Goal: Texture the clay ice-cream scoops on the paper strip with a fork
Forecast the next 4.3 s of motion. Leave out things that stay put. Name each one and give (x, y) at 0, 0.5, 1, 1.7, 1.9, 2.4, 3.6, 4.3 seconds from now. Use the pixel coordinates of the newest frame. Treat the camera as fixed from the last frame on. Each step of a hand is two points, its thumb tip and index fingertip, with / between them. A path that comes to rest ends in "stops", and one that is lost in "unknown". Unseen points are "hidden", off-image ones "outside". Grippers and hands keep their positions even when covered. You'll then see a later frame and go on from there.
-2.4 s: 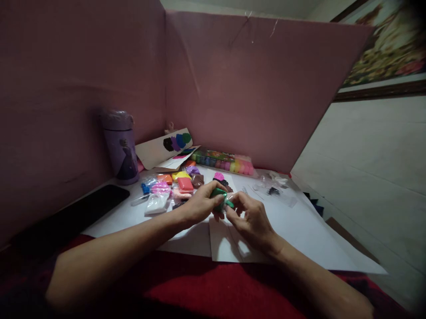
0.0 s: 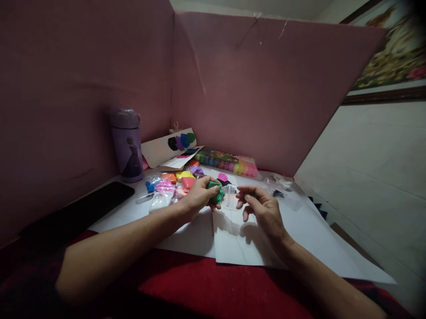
clear bag of green clay: (217, 193) (215, 188) (214, 188) (214, 187) (213, 187) (213, 186) (227, 208) (223, 211)
left hand: (221, 188)/(220, 185) (215, 183)/(215, 181) (215, 182)/(215, 180) (216, 182)/(215, 180) (215, 181)/(214, 179) (214, 180)/(213, 178) (232, 194)/(228, 197) (235, 198)/(229, 198)
right hand: (243, 193)/(240, 190) (236, 194)/(232, 190) (244, 187)/(239, 195) (238, 192)/(234, 195) (232, 201)/(232, 194) (237, 193)/(233, 200) (240, 191)/(243, 201) (233, 197)/(236, 202)

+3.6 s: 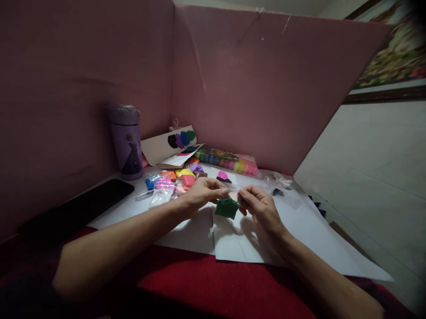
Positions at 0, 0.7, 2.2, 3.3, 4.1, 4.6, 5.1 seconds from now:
clear bag of green clay: (227, 206) (223, 208) (223, 209) (226, 210) (224, 208) (228, 209) (180, 170)
left hand: (233, 192)/(228, 194) (236, 195)/(229, 196) (235, 195)/(230, 197) (235, 194)/(231, 196) (235, 192)/(229, 196) (233, 190)/(230, 195) (183, 152)/(184, 152)
right hand: (240, 189)/(244, 199) (234, 195)/(236, 200) (233, 195)/(235, 201) (234, 195)/(236, 200) (236, 192)/(239, 200) (239, 192)/(243, 200) (233, 197)/(236, 190)

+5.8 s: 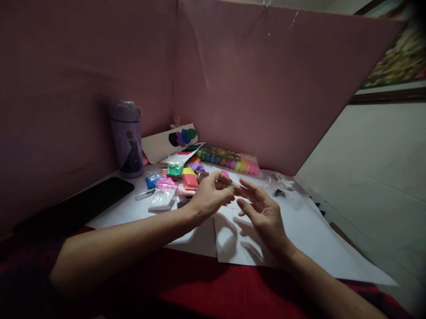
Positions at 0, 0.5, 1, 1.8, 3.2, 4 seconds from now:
left hand: (237, 191)/(233, 184) (232, 187)/(231, 184) (236, 195)/(235, 193) (231, 191)/(234, 189) (229, 186)/(229, 184) (229, 185)/(228, 184)
right hand: (238, 198)/(238, 182) (243, 191)/(242, 199) (239, 193)/(239, 199) (239, 193)/(240, 198) (239, 195)/(239, 201) (245, 191)/(248, 202)

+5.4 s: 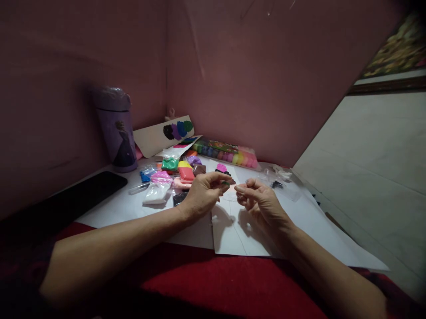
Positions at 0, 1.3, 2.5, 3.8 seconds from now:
small piece of green clay: (226, 183) (233, 189) hidden hidden
left hand: (232, 186)/(233, 181) (230, 191)/(232, 193) (233, 195)/(233, 199) (228, 184)/(227, 189)

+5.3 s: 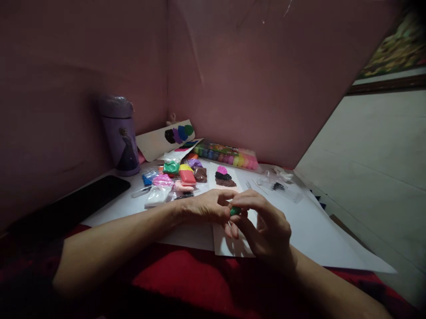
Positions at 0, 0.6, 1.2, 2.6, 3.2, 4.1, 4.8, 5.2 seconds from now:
small piece of green clay: (235, 211) hidden hidden (233, 194) (232, 193) (232, 191) hidden hidden
left hand: (242, 221)/(246, 213) (239, 187)/(234, 201) (237, 186)/(230, 204) (236, 192)/(234, 189) (237, 188)/(233, 191) (232, 184)/(227, 190) (236, 190)/(231, 193) (237, 188)/(229, 197)
right hand: (235, 216)/(232, 207) (234, 197)/(230, 192) (232, 196)/(230, 193) (234, 192)/(233, 190) (230, 196)/(227, 191) (234, 195)/(236, 195) (229, 197)/(232, 190) (231, 195)/(232, 195)

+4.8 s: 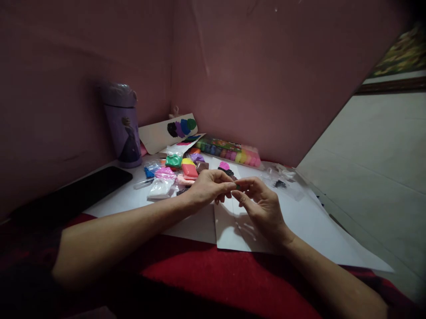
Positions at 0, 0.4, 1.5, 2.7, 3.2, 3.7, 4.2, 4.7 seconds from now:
left hand: (241, 185)/(234, 188) (242, 183)/(233, 192) (230, 176)/(228, 181) (235, 179)/(232, 186) (237, 180)/(235, 182) (240, 185)/(235, 191) (238, 184)/(235, 191) (224, 168)/(223, 177)
right hand: (233, 191)/(236, 185) (235, 190)/(235, 189) (242, 185)/(244, 184) (238, 186)/(238, 185) (241, 183)/(239, 183) (235, 189)/(235, 189) (236, 188)/(237, 190) (240, 184)/(241, 184)

